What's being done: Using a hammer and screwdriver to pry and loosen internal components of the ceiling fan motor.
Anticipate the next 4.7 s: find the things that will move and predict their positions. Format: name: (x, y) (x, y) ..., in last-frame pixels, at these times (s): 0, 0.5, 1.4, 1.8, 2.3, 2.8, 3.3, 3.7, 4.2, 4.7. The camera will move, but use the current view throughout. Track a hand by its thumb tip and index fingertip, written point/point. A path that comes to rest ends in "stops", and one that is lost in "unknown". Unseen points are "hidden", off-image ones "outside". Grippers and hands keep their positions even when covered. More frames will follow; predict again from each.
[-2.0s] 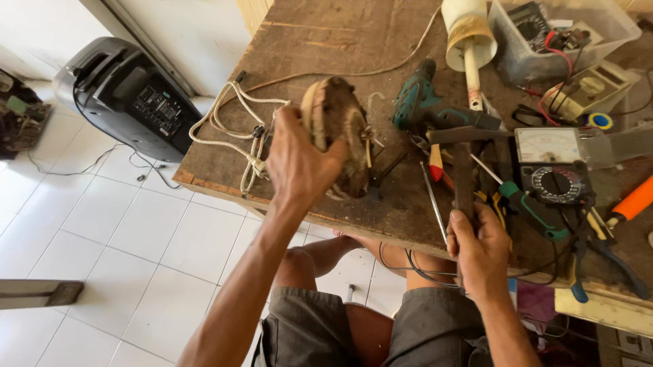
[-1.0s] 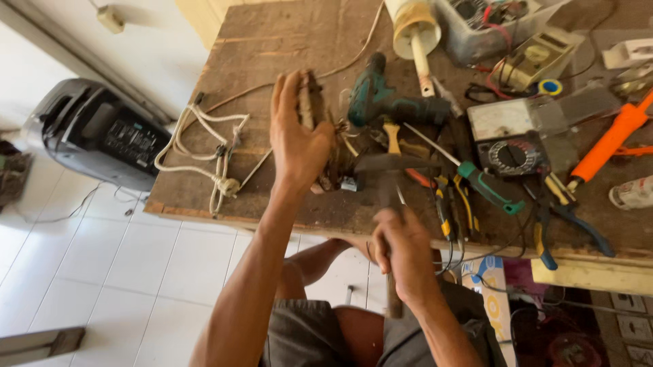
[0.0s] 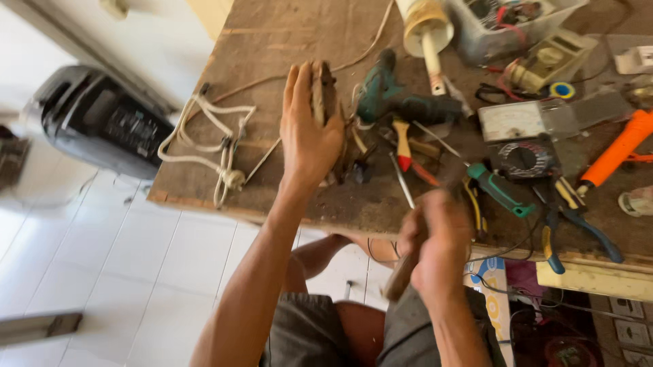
round rusty ceiling fan motor: (328, 120) (328, 113) (330, 110) (331, 110) (327, 107) (320, 105) (333, 101) (329, 97) stops
wooden-handled hammer: (428, 226) (397, 227) (393, 223) (377, 212) (378, 226) (401, 220) (373, 203) (431, 190) (381, 201) (358, 210)
left hand: (339, 107)/(311, 63) (334, 116)/(304, 64) (342, 102)/(302, 64) (334, 113)/(296, 70) (339, 108)/(295, 69) (327, 110)/(283, 71) (332, 106)/(294, 69) (334, 112)/(297, 75) stops
right hand: (438, 203)/(425, 226) (428, 216)/(407, 233) (395, 210)/(388, 223) (374, 210)/(372, 233) (380, 207)/(380, 219) (412, 199)/(405, 216) (368, 200)/(368, 215) (422, 185)/(409, 196) (378, 198)/(377, 215) (368, 203)/(360, 220)

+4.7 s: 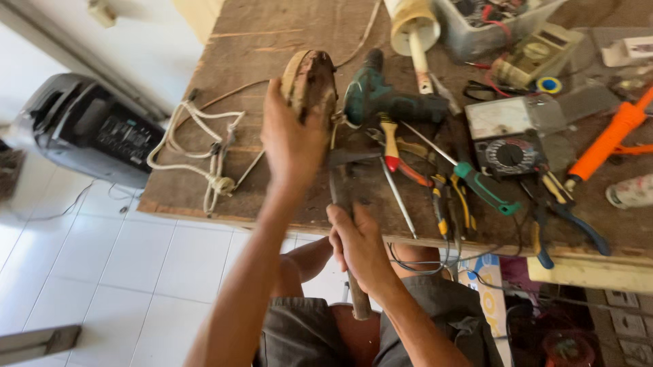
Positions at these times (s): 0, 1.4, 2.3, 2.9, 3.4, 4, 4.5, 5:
round rusty ceiling fan motor: (312, 104) (275, 160) (274, 161) (270, 162) (264, 160) (271, 154) (267, 159) (267, 161)
wooden-handled hammer: (347, 214) (399, 207) (389, 198) (392, 204) stops
black and orange screwdriver: hidden (434, 154) (434, 154) (434, 154) (434, 154) (434, 154) (434, 154) (445, 169)
green-handled screwdriver: (468, 174) (468, 174) (468, 174) (476, 171) (476, 167) (479, 137) stops
left hand: (317, 118)/(278, 84) (258, 184)/(247, 196) (280, 191)/(251, 202) (280, 191)/(250, 199) (281, 203)/(250, 190) (295, 201)/(289, 202) (296, 212)/(282, 198) (293, 212)/(280, 193)
right hand: (356, 207)/(350, 225) (397, 221)/(406, 197) (379, 208)/(386, 184) (495, 203)/(516, 179) (492, 200)/(513, 179) (497, 173)/(509, 162) (483, 178)/(501, 175) (486, 183)/(506, 167)

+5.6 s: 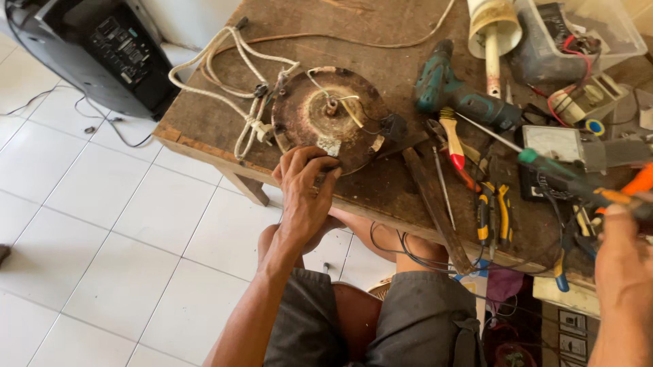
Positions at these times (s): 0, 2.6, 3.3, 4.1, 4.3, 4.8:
round rusty ceiling fan motor: (330, 119) (331, 118) (345, 116) (330, 122) stops
black and orange screwdriver: (587, 190) (339, 136) (394, 100) (376, 97) (406, 106) (429, 126)
left hand: (339, 176)/(340, 170) (322, 194)/(314, 195) (330, 182)/(325, 184) (342, 188)/(334, 155) (342, 184)/(338, 155) (350, 178)/(338, 172)
right hand: (619, 214)/(609, 227) (343, 108)/(296, 145) (392, 93)/(367, 105) (344, 148)/(344, 143) (369, 151)/(363, 143) (425, 169)/(432, 157)

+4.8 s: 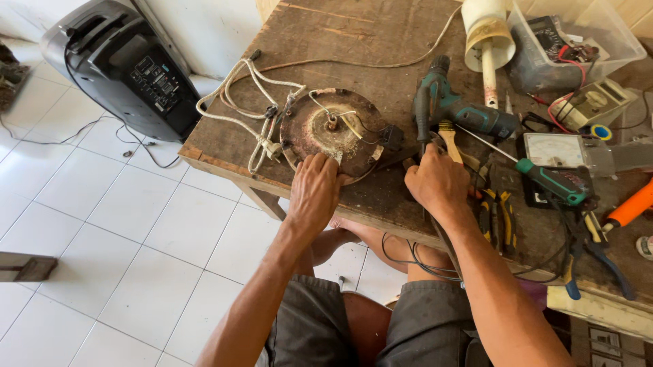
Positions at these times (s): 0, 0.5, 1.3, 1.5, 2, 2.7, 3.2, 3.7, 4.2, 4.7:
black and orange screwdriver: (423, 135) (417, 141) (404, 145) (410, 152) stops
small dark screw: hidden hidden hidden hidden (342, 168) (350, 197) (397, 187) hidden hidden hidden
left hand: (350, 185)/(338, 180) (342, 185)/(345, 173) (345, 170)/(341, 168) (327, 167)/(322, 158) (312, 201)/(300, 187) (346, 210)/(330, 186) (332, 206)/(319, 194) (336, 185)/(312, 185) (314, 184)/(306, 181) (322, 188)/(311, 167)
right hand: (422, 175)/(430, 164) (424, 169)/(434, 156) (381, 171)/(387, 159) (359, 182)/(360, 170) (345, 174)/(342, 169) (356, 201)/(355, 195) (407, 195)/(403, 189) outside (652, 141)/outside (441, 214)/(450, 200)

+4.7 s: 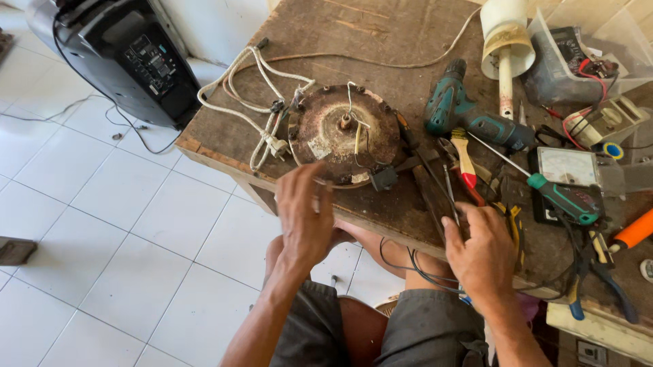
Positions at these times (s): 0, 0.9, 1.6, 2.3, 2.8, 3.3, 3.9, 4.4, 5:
black and orange screwdriver: (416, 151) (417, 157) (404, 95) (380, 119) (379, 123) (374, 150) (368, 148) (382, 127) (399, 101)
left hand: (327, 190)/(318, 167) (354, 193)/(349, 179) (382, 185)/(383, 162) (353, 171)/(366, 171) (344, 179)/(363, 169) (335, 200)/(357, 191) (345, 178)/(348, 192) (344, 180)/(342, 197) (352, 177)/(357, 183)
right hand: (449, 226)/(459, 212) (431, 188)/(438, 182) (380, 94)/(384, 83) (378, 93)/(369, 88) (382, 92)/(372, 92) (373, 118)/(366, 144) (376, 135)/(370, 159) (390, 131)/(391, 160) (426, 69)/(400, 96)

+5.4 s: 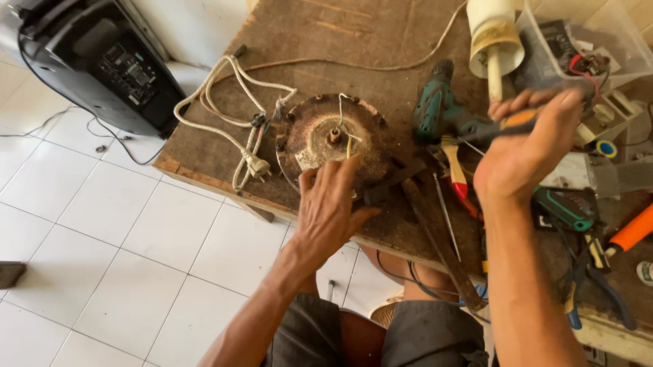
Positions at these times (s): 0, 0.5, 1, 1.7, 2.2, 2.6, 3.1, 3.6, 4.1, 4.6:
round rusty ceiling fan motor: (333, 148) (342, 151) (334, 147) (335, 152) (364, 155) (413, 153) (411, 151) (407, 149) (399, 144) (397, 143)
wooden-handled hammer: (434, 232) (434, 232) (429, 222) (434, 242) (417, 248) (536, 275) (436, 290) (510, 271) (456, 261) (425, 270)
black and orange screwdriver: (510, 124) (537, 187) (447, 164) stops
left hand: (381, 216)/(355, 174) (348, 94)/(299, 55) (311, 173)/(271, 165) (326, 175)/(305, 187) (373, 174)/(330, 161) (417, 159)/(434, 96) (409, 157)/(429, 94) (408, 153)/(419, 92) (411, 139)/(414, 88) (398, 142)/(405, 83)
right hand: (581, 108)/(546, 112) (560, 184)/(548, 189) (426, 233)/(444, 218) (431, 255)/(418, 252) (414, 258)/(407, 258) (537, 285)/(510, 282) (476, 286)/(450, 295) (496, 271)/(471, 290) (464, 276)/(445, 293) (430, 276)/(420, 293)

